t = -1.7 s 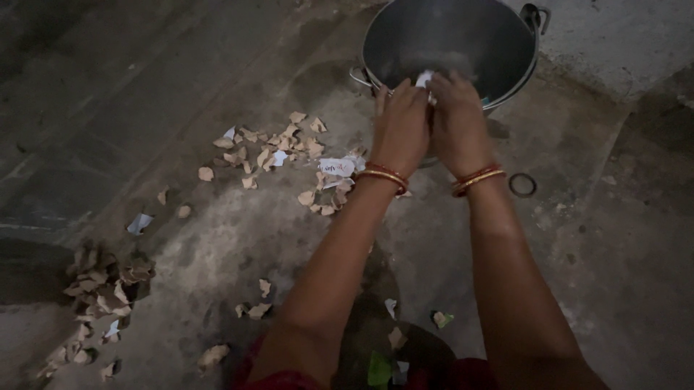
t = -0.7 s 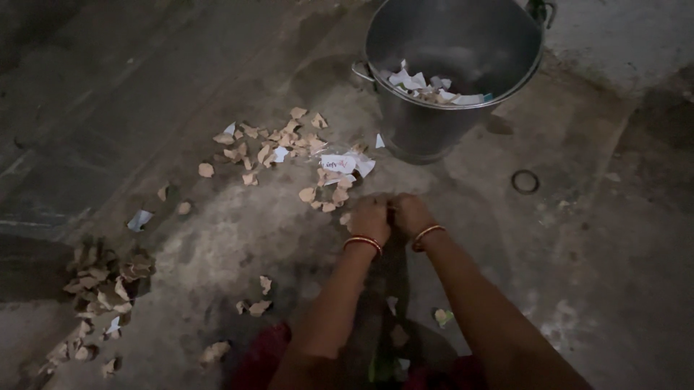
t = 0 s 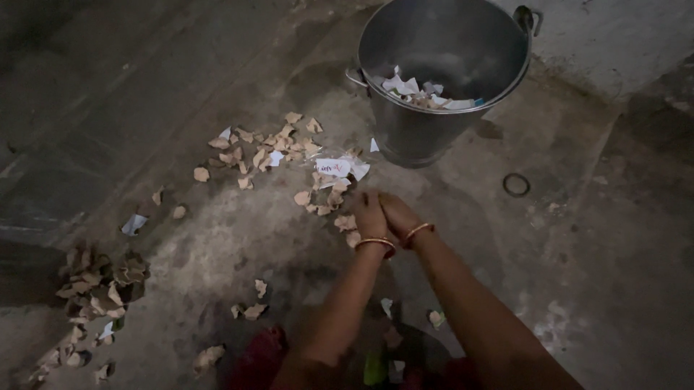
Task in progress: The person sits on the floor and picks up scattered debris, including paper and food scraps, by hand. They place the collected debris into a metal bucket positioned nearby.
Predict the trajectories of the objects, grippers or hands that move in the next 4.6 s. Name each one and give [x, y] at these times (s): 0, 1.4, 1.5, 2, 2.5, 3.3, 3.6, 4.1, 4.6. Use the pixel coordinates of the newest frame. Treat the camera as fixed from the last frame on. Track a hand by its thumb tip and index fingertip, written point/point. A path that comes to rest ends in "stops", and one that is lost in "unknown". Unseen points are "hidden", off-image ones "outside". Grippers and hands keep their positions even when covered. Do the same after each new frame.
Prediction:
jagged brown scraps: [346, 223] [346, 223] [347, 223] [354, 222] [346, 224] [367, 191] [405, 108] hidden hidden
left hand: [374, 188]/[372, 190] [386, 188]/[381, 175] [371, 204]/[371, 195] [341, 216]/[334, 196] [287, 230]/[257, 224] [357, 180]/[354, 169] [399, 114]/[390, 79] [418, 113]/[400, 80] [287, 206]/[264, 195]
right hand: [376, 196]/[368, 199] [383, 189]/[382, 167] [373, 219]/[373, 193] [395, 218]/[393, 211] [446, 223]/[456, 204] [366, 185]/[358, 175] [402, 115]/[403, 94] [438, 102]/[430, 82] [430, 195]/[445, 169]

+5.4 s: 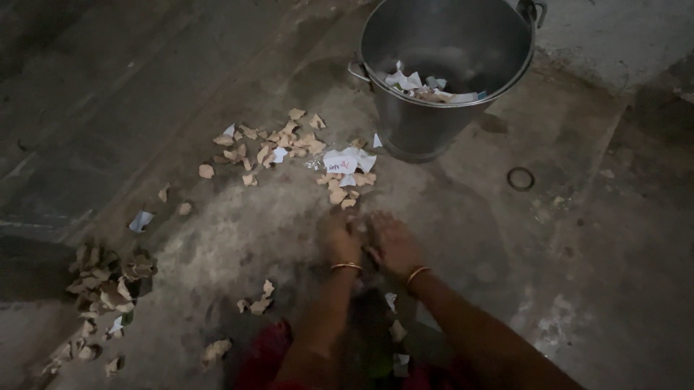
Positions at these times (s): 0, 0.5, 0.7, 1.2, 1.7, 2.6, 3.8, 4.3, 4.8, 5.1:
handful of brown scraps: [356, 226] [370, 213] [375, 209] [371, 207] [375, 157] hidden hidden hidden hidden hidden
small brown scraps: hidden hidden hidden [350, 199] [350, 199] [350, 199] [375, 208] [417, 90] [416, 91] hidden
left hand: [352, 222]/[345, 208] [366, 207]/[361, 205] [368, 203]/[366, 203] [364, 208]/[348, 199] [376, 152]/[359, 130] [326, 191]/[304, 176] [370, 191]/[367, 187] [427, 105]/[423, 66] [411, 114]/[407, 84] [323, 163]/[307, 150]
right hand: [372, 247]/[376, 215] [380, 218]/[371, 203] [382, 208]/[376, 201] [378, 217]/[372, 201] [385, 156]/[375, 141] [379, 194]/[371, 178] [373, 201]/[365, 191] [417, 96]/[428, 61] [426, 105]/[426, 74] [389, 179]/[382, 159]

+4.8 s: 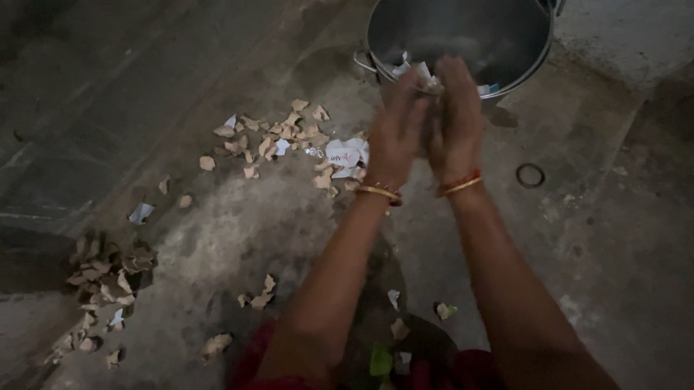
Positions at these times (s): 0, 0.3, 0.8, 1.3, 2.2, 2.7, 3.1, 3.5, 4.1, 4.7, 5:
small brown scrap: [351, 185] [351, 185] [351, 185] [351, 185] [351, 185] [350, 189] [382, 214] [375, 191] [435, 82] hidden hidden
left hand: [420, 108]/[416, 75] [326, 157]/[310, 142] [336, 204]/[320, 183] [368, 206]/[363, 192] [432, 103]/[419, 68] [363, 204]/[361, 184] [380, 210]/[376, 193] [365, 175]/[366, 165] [438, 81]/[447, 54] [448, 97]/[453, 68] [408, 160]/[402, 126]
right hand: [436, 98]/[438, 64] [394, 175]/[387, 153] [408, 205]/[421, 182] [369, 221]/[368, 196] [425, 103]/[428, 69] [405, 183]/[409, 165] [390, 218]/[395, 195] [373, 193]/[369, 172] [431, 86]/[442, 51] [427, 97]/[435, 65] [402, 146]/[409, 119]

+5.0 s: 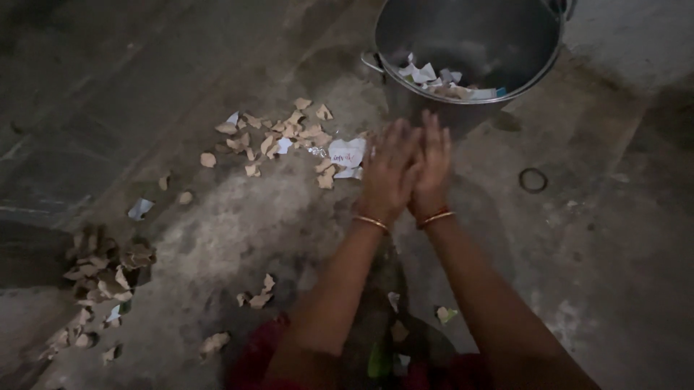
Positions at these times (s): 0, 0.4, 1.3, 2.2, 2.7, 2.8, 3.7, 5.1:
tan cardboard pieces: [325, 180] [325, 180] [393, 190] [442, 87] hidden hidden hidden hidden
curled brown scraps: [260, 298] [260, 298] [260, 298] [260, 298] [260, 298] [260, 298] [320, 219] [452, 88]
left hand: [414, 165]/[409, 131] [319, 192]/[292, 178] [401, 191]/[388, 165] [439, 99]/[432, 65] [285, 147]/[285, 141] [289, 163]/[291, 158] [313, 178]/[311, 175] [444, 100]/[450, 72]
right hand: [408, 152]/[416, 124] [435, 201]/[456, 180] [392, 182]/[392, 155] [438, 105]/[455, 69] [321, 336]/[312, 316] [319, 330]/[310, 310] [308, 275]/[301, 252] [452, 97]/[451, 73]

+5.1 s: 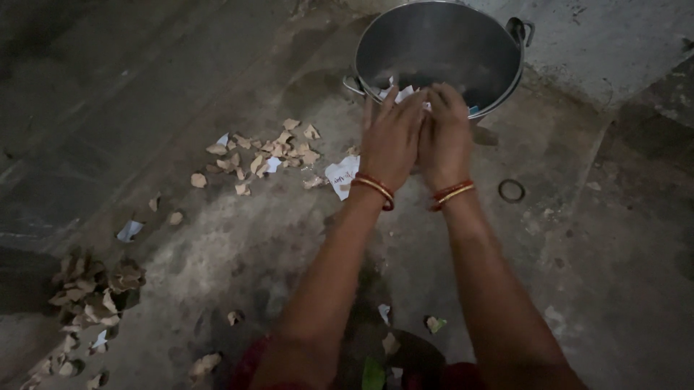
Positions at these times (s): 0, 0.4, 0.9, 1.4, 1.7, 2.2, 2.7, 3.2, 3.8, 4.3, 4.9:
flat tan scrap: hidden hidden [370, 197] [368, 213] [375, 133] [424, 108] hidden hidden hidden hidden hidden
pale brown scrap: hidden hidden hidden hidden hidden hidden hidden [376, 194] [366, 190] [435, 114] [362, 240]
left hand: [420, 116]/[424, 90] [394, 138]/[383, 108] [371, 219]/[366, 196] [361, 203]/[360, 194] [388, 153]/[383, 129] [437, 133]/[422, 98] [407, 146]/[391, 109] [377, 184]/[377, 183] [353, 178]/[355, 166] [454, 117]/[432, 63] [332, 151]/[317, 135]
right hand: [427, 113]/[425, 91] [411, 147]/[404, 125] [401, 212]/[408, 190] [364, 208]/[359, 192] [390, 148]/[390, 124] [437, 114]/[436, 89] [418, 136]/[427, 106] [388, 195]/[385, 177] [361, 187]/[354, 174] [423, 107]/[433, 63] [356, 186]/[352, 161]

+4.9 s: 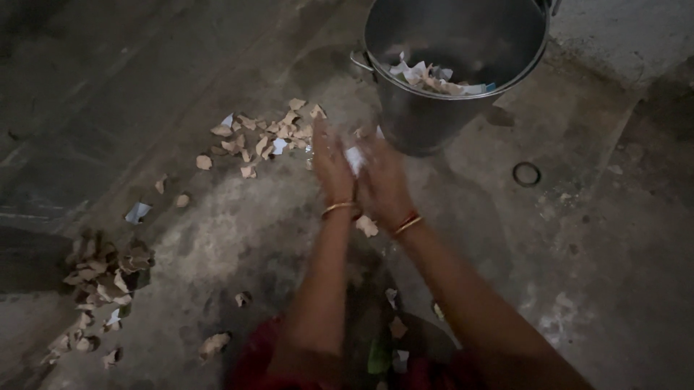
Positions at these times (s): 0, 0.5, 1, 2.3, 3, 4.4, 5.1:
white paper scraps with red writing: [354, 159] [354, 159] [354, 159] [354, 159] [371, 193] [427, 84] [415, 71]
pale brown scrap: [367, 225] [349, 216] [386, 204] hidden hidden hidden hidden
left hand: [336, 133]/[321, 115] [349, 211]/[334, 192] [378, 188]/[372, 176] [393, 159]/[373, 125] [374, 206]/[365, 187] [435, 98]/[420, 52] [429, 103]/[423, 77]
right hand: [361, 169]/[357, 143] [400, 203]/[393, 188] [379, 194]/[374, 182] [424, 135]/[413, 97] [395, 209]/[386, 192] [435, 82]/[436, 53] [446, 75]/[465, 35]

